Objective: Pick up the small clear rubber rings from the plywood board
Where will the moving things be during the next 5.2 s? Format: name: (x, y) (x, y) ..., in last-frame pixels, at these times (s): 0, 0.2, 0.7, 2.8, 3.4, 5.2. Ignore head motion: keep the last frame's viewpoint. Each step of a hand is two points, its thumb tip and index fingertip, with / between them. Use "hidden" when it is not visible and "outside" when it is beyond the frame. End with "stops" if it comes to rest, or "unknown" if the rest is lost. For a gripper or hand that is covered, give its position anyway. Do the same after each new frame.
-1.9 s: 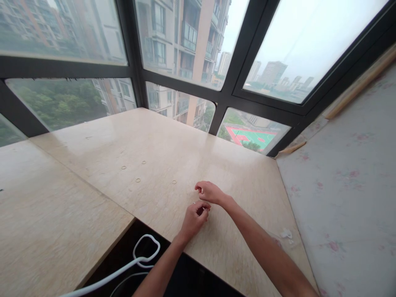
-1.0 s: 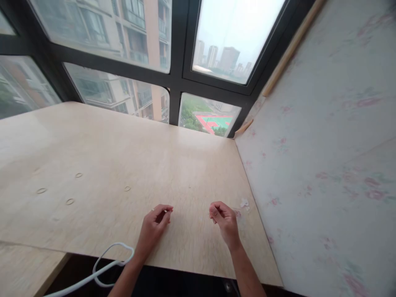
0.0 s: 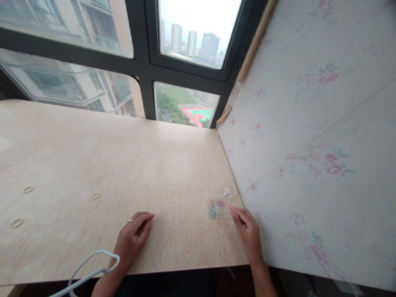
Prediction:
small clear rubber ring: (17, 223) (17, 223) (17, 223) (17, 223) (17, 223) (47, 219)
left hand: (151, 221)/(154, 219) (143, 218)/(145, 215) (88, 204)/(89, 198) unknown
right hand: (233, 213)/(228, 208) (232, 221)/(227, 216) (217, 240)/(214, 238) (220, 235)/(215, 229) (211, 239)/(206, 239) (41, 226)/(37, 228)

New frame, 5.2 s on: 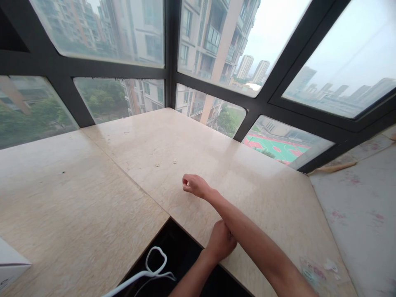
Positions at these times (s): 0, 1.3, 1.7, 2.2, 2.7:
small clear rubber ring: (184, 183) (248, 206) (314, 255) (341, 287) (342, 289)
right hand: (186, 186)/(184, 186) (251, 204)/(250, 200) (316, 252)/(316, 254) (352, 292)/(342, 287) outside/(340, 286)

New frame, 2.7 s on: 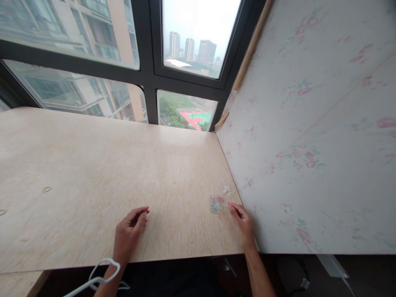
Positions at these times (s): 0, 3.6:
small clear rubber ring: (2, 212) (134, 173)
left hand: (146, 213)/(147, 209) (132, 169)/(129, 169)

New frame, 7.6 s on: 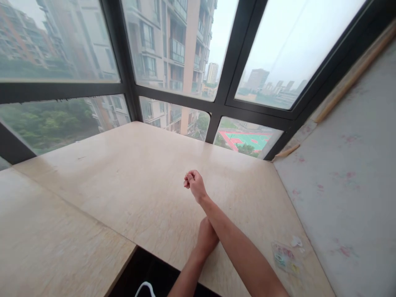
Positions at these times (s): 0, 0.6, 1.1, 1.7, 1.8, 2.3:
small clear rubber ring: (186, 181) (237, 212) (281, 246) (330, 274) (331, 273) (323, 270)
left hand: (221, 223)/(219, 230) (221, 215)/(223, 215) (224, 217)/(222, 216) (228, 223)/(225, 222) stops
right hand: (188, 174)/(187, 177) (232, 207)/(230, 206) (272, 244)/(267, 243) (324, 272)/(315, 277) (326, 272)/(318, 281) (318, 266)/(313, 277)

